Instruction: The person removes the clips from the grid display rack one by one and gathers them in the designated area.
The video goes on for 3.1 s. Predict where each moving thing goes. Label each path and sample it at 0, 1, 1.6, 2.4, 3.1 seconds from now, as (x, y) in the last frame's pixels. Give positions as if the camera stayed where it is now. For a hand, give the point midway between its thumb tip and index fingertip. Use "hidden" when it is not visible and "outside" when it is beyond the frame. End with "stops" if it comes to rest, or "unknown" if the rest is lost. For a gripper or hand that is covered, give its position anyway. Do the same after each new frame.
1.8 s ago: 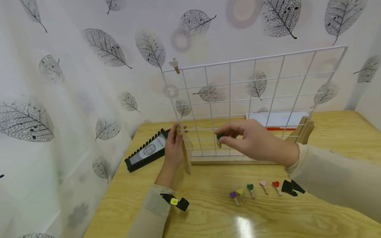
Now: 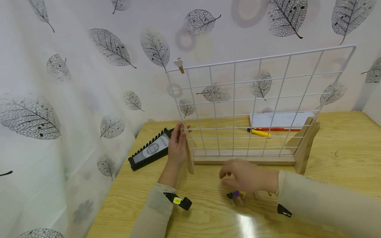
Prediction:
white heart clip: (180, 65) (180, 65) (180, 66) (186, 96) (214, 185)
right hand: (220, 182) (188, 61) (176, 68) (184, 99) (213, 187)

